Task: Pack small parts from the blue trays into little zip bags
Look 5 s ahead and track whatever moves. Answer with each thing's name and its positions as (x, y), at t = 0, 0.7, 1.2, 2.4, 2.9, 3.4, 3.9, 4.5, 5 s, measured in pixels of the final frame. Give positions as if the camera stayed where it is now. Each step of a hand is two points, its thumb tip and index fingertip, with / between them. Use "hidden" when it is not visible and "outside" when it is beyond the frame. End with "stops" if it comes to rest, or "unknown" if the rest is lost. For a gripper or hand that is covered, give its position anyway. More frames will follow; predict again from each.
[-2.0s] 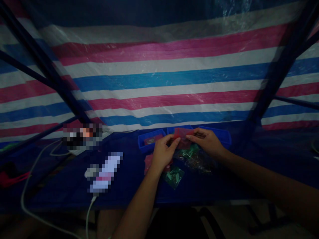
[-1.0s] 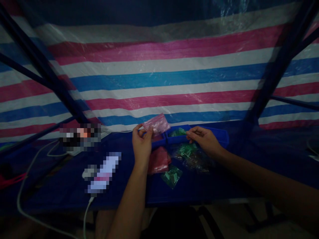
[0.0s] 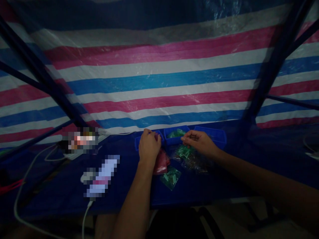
green zip bag: (183, 153) (182, 154) (184, 147) (178, 142) (179, 143) (181, 142) (179, 141) (180, 138) (180, 138)
left hand: (159, 136)/(158, 133) (162, 141)/(160, 141) (174, 143)/(176, 142) (178, 146)/(177, 133) (178, 146)/(178, 134) (180, 147)/(180, 134) (181, 147)/(181, 135) (177, 144)/(178, 140) (182, 147)/(179, 132)
right hand: (183, 139)/(184, 141) (180, 162)/(174, 153) (184, 149)/(177, 146) (182, 145)/(181, 137) (182, 145)/(181, 137) (184, 148)/(182, 138) (184, 142)/(183, 134) (186, 134)/(184, 146) (184, 140)/(182, 132)

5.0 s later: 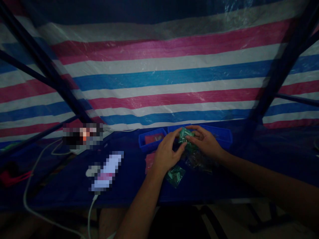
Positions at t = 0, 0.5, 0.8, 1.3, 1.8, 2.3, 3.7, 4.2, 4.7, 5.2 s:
left hand: (186, 145)/(183, 129) (181, 141)/(182, 135) (187, 148)/(188, 137) (181, 141)/(182, 133) (186, 145)/(186, 136) (179, 142)/(182, 137) (189, 147)/(187, 137) (179, 140)/(180, 132) (181, 142)/(180, 130) (182, 144)/(182, 134)
right hand: (188, 138)/(186, 130) (187, 138)/(186, 141) (188, 135)/(192, 144) (188, 136)/(187, 132) (187, 140)/(189, 136) (187, 139)/(185, 141) (186, 147)/(187, 139) (189, 141)/(186, 138) (187, 142)/(185, 141) (187, 143)/(186, 137)

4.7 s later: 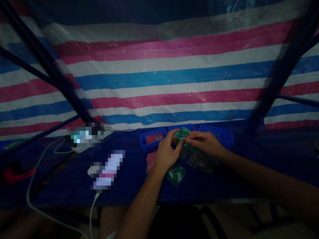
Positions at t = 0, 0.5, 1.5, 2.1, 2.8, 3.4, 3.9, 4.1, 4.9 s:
green zip bag: (181, 137) (181, 138) (181, 138) (182, 137) (181, 136) (194, 124) (199, 123) (185, 131) (182, 131)
left hand: (182, 142)/(181, 130) (183, 143)/(183, 134) (183, 142)/(181, 128) (183, 142)/(181, 129) (183, 141)/(181, 128) (180, 141)/(184, 139) (183, 150)/(185, 147) stops
right hand: (188, 142)/(186, 141) (188, 143)/(187, 137) (188, 142)/(186, 137) (189, 141)/(185, 137) (188, 141)/(187, 136) (198, 126)/(201, 121) (201, 125)/(197, 121) (192, 135)/(185, 133) (191, 131)/(186, 128)

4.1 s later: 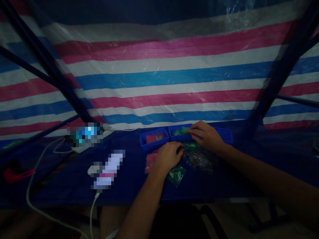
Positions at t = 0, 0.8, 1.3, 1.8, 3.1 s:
green zip bag: (191, 145) (191, 145) (191, 145) (181, 140) (181, 137)
left hand: (184, 150)/(186, 147) (183, 150)/(185, 147) (179, 147)/(184, 141) (180, 140)/(180, 129) (180, 139)/(178, 129)
right hand: (192, 135)/(185, 133) (191, 131)/(186, 128) (187, 135)/(185, 131) (185, 143)/(183, 137) (187, 139)/(187, 135)

